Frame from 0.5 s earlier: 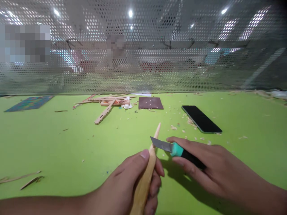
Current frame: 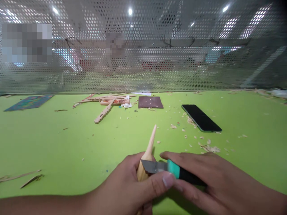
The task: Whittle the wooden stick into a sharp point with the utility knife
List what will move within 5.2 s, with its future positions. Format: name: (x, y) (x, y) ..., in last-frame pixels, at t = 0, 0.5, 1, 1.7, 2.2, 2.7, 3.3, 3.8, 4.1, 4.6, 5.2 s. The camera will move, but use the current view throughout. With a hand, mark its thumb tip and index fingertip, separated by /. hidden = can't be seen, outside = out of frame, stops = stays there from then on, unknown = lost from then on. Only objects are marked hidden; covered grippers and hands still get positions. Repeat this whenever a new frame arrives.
pointed wooden stick: (146, 158) (148, 158) (144, 168) (148, 159) (146, 167) (147, 163) (148, 156) (148, 157) (149, 158) (150, 158) (148, 168)
teal and black utility knife: (173, 169) (172, 171) (172, 167) (171, 170) (172, 166) (175, 163) (172, 170) (182, 145) (181, 146) (175, 170) (173, 164)
left hand: (181, 176)/(164, 182) (180, 174)/(155, 202) (175, 166)/(155, 198) (183, 175)/(164, 188) (177, 166)/(157, 187) (181, 174)/(167, 182) (177, 174)/(153, 195) (160, 157)/(160, 185) (152, 155)/(154, 186) (184, 177)/(192, 188) (175, 166)/(165, 187)
right hand: (170, 176)/(161, 169) (170, 181)/(159, 162) (173, 179)/(162, 155) (170, 177)/(159, 168) (174, 181)/(163, 156) (173, 170)/(161, 159) (172, 180)/(161, 160) (179, 151)/(169, 137) (178, 153)/(166, 140) (173, 177)/(157, 161) (177, 174)/(163, 155)

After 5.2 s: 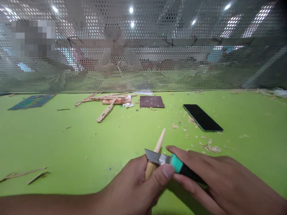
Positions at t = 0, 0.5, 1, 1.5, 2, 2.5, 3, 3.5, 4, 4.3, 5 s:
pointed wooden stick: (152, 166) (150, 157) (152, 153) (151, 162) (153, 156) (149, 165) (153, 153) (153, 157) (150, 162) (153, 158) (150, 162)
teal and black utility knife: (176, 163) (179, 155) (180, 154) (177, 161) (176, 168) (176, 166) (176, 166) (175, 170) (177, 164) (174, 171) (177, 164)
left hand: (179, 165)/(169, 185) (170, 161)/(168, 169) (162, 153)/(160, 171) (185, 177)/(167, 168) (188, 180)/(167, 179) (178, 166)/(167, 180) (196, 184)/(204, 177) (191, 183)/(185, 192) (189, 181)/(187, 179) (190, 188)/(182, 181) (187, 182)/(177, 171)
right hand: (180, 172)/(166, 154) (180, 162)/(166, 153) (179, 161)/(166, 152) (175, 168)/(164, 163) (177, 179)/(163, 159) (176, 175)/(163, 156) (175, 173)/(160, 157) (176, 179)/(163, 157) (176, 171)/(163, 156) (173, 184)/(160, 164) (176, 174)/(162, 160)

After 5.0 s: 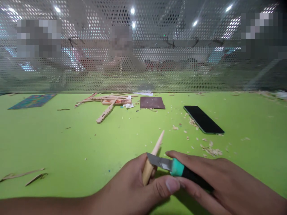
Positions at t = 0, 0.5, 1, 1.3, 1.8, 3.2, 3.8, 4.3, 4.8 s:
pointed wooden stick: (149, 165) (152, 161) (149, 162) (152, 160) (152, 158) (151, 161) (152, 158) (151, 156) (147, 165)
teal and black utility knife: (177, 168) (174, 175) (180, 162) (175, 173) (173, 173) (179, 161) (175, 171) stops
left hand: (188, 188)/(177, 175) (185, 194)/(172, 180) (176, 172)/(174, 169) (181, 180)/(171, 180) (177, 180)/(168, 177) (172, 163)/(172, 175) (182, 189)/(165, 172) (185, 183)/(165, 179) (180, 177)/(157, 184)
right hand: (176, 178)/(162, 163) (171, 187)/(160, 167) (180, 172)/(165, 157) (170, 183)/(158, 168) (171, 182)/(160, 164) (179, 171)/(165, 150) (168, 180)/(157, 166) (177, 185)/(165, 160) unknown

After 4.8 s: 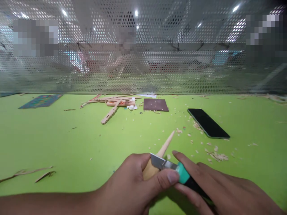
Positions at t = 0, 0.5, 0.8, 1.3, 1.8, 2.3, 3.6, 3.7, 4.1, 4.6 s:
pointed wooden stick: (153, 167) (156, 159) (158, 159) (155, 160) (158, 159) (154, 162) (156, 158) (159, 154) (159, 154) (162, 152)
teal and black utility knife: (181, 174) (182, 173) (181, 175) (186, 161) (183, 174) (185, 165) (183, 162) (183, 167) (180, 171) (192, 154)
left hand: (187, 180)/(164, 186) (188, 190)/(176, 178) (187, 187)/(176, 181) (183, 168)/(167, 182) (204, 197)/(186, 186) (188, 171)/(174, 180) (187, 169)/(175, 166) (191, 172)/(180, 166) (187, 176)/(174, 178) (176, 154)/(175, 173)

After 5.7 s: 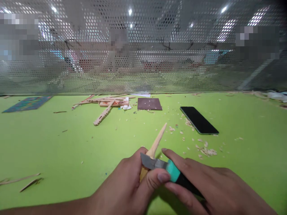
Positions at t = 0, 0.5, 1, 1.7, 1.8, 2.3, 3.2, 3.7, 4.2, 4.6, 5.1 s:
pointed wooden stick: (150, 155) (150, 158) (150, 157) (148, 165) (146, 165) (148, 156) (149, 156) (149, 156) (147, 161) (151, 158) (150, 155)
teal and black utility knife: (173, 171) (180, 156) (175, 173) (175, 168) (175, 168) (175, 171) (175, 171) (174, 172) (177, 163) (175, 172) (173, 171)
left hand: (167, 170)/(156, 178) (169, 167)/(157, 172) (176, 183)/(155, 177) (169, 171)/(155, 179) (170, 172)/(156, 179) (178, 184)/(157, 178) (180, 190)/(157, 178) (177, 179)/(155, 178) (175, 177)/(157, 172) (179, 186)/(155, 177) (172, 175)/(152, 176)
right hand: (172, 181)/(161, 153) (182, 163)/(168, 143) (172, 181)/(158, 157) (174, 181)/(164, 153) (176, 178)/(166, 150) (175, 181)/(159, 157) (172, 180)/(157, 158) (173, 182)/(160, 156) (180, 172)/(163, 151) (172, 183)/(160, 157) (173, 181)/(161, 156)

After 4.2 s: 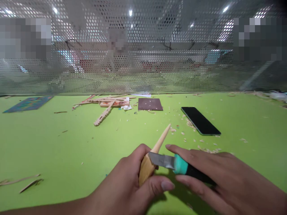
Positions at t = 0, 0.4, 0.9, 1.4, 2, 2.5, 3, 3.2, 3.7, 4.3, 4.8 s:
pointed wooden stick: (148, 162) (152, 160) (151, 156) (148, 161) (152, 156) (152, 153) (149, 160) (149, 157) (148, 163) (148, 160) (151, 157)
teal and black utility knife: (180, 165) (178, 175) (176, 173) (182, 166) (176, 171) (175, 170) (178, 162) (179, 158) (175, 167) (178, 159) (176, 172)
left hand: (179, 180)/(159, 175) (182, 189)/(157, 179) (175, 178)/(154, 179) (174, 172)/(158, 175) (181, 184)/(163, 174) (173, 170)/(156, 178) (177, 169)/(167, 170) (182, 172)/(170, 170) (170, 161)/(158, 178) (189, 187)/(173, 172) (186, 183)/(165, 183)
right hand: (183, 175)/(165, 153) (175, 187)/(162, 159) (176, 183)/(163, 157) (182, 177)/(171, 150) (174, 177)/(160, 156) (176, 181)/(164, 155) unknown

